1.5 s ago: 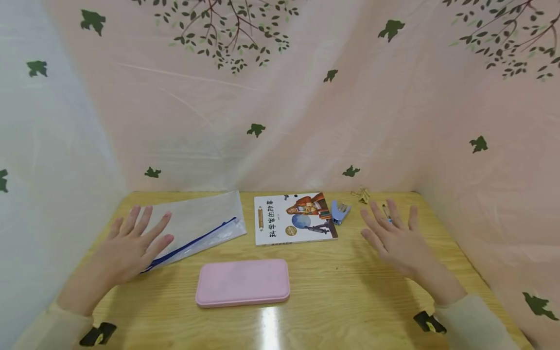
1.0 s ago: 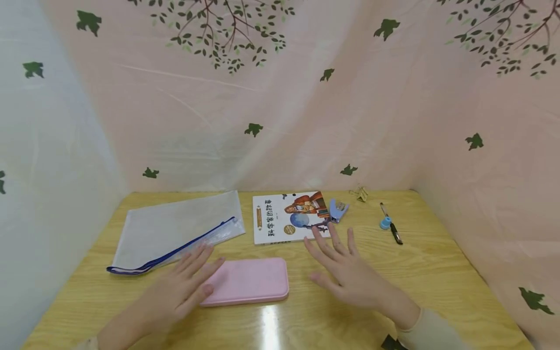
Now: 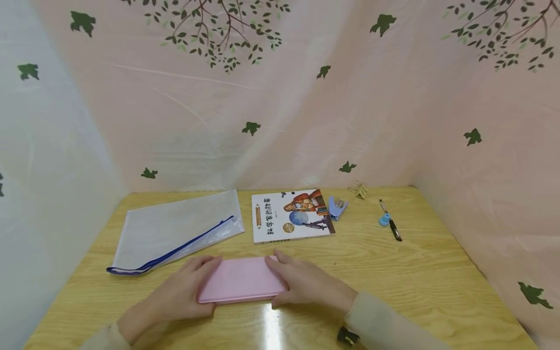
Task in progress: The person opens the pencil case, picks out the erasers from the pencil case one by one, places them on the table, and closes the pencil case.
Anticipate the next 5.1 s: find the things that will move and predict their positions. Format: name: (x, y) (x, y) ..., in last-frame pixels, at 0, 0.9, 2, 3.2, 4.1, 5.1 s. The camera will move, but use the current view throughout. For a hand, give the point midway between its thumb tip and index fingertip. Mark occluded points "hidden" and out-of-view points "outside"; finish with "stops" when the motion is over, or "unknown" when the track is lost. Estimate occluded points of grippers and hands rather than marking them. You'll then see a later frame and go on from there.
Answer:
pink pencil case: (242, 280) (241, 281) (241, 281) (242, 278) (244, 267) (243, 266)
left hand: (220, 280) (221, 283) (222, 285) (220, 280) (207, 264) (208, 264)
right hand: (268, 279) (269, 281) (272, 281) (270, 269) (283, 242) (271, 261)

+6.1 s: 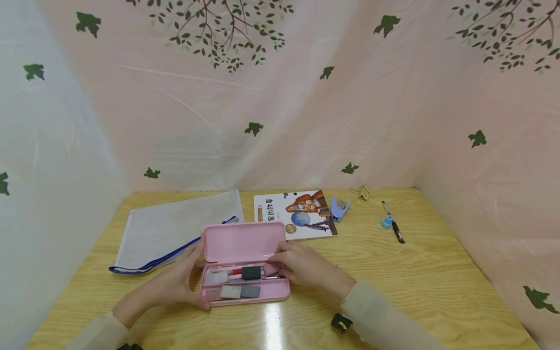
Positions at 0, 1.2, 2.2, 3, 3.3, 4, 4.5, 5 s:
pink eraser: (271, 268) (275, 269) (315, 258) stops
right hand: (275, 267) (279, 269) (320, 259) (318, 261) (308, 256) (258, 270) (249, 271) (249, 274)

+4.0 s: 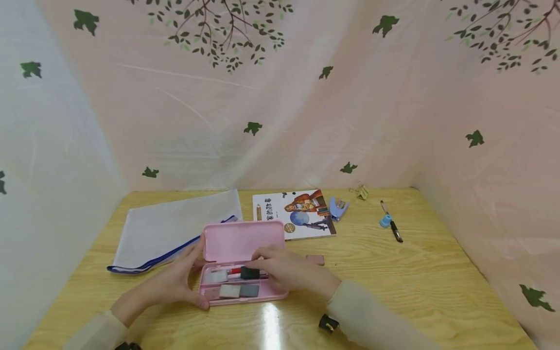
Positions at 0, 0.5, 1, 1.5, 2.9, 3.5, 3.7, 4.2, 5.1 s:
black eraser: (250, 272) (250, 274) (250, 275) (247, 275) (252, 269) (296, 252) (317, 247) (342, 254) (346, 257)
right hand: (257, 270) (248, 270) (248, 274) (246, 274) (255, 271) (299, 254) (319, 250) (345, 253) (347, 253)

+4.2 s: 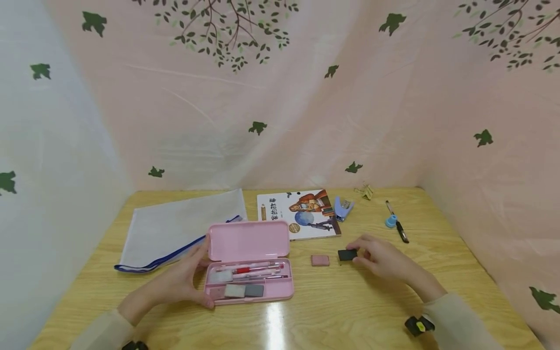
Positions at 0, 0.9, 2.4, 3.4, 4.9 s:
white eraser: (222, 276) (222, 276) (223, 276) (220, 278) (370, 255)
right hand: (351, 254) (353, 254) (227, 271) (227, 275) (379, 250)

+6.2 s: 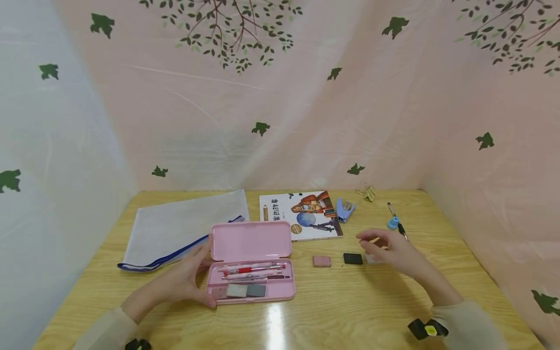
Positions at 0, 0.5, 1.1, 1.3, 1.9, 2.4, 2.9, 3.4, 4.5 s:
beige eraser: (237, 291) (237, 291) (237, 291) (237, 291) (235, 290) (232, 290) (237, 288) (277, 290) (311, 302)
right hand: (359, 240) (304, 255) (245, 286) (245, 290) (241, 289) (235, 292) (242, 286) (280, 289) (313, 296)

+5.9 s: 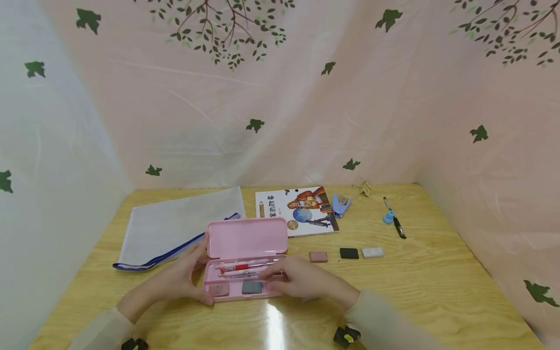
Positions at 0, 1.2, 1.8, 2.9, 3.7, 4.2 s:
gray eraser: (252, 287) (250, 286) (250, 286) (254, 286) (284, 275) (335, 271)
right hand: (264, 283) (244, 292) (246, 290) (249, 292) (282, 274) (336, 271)

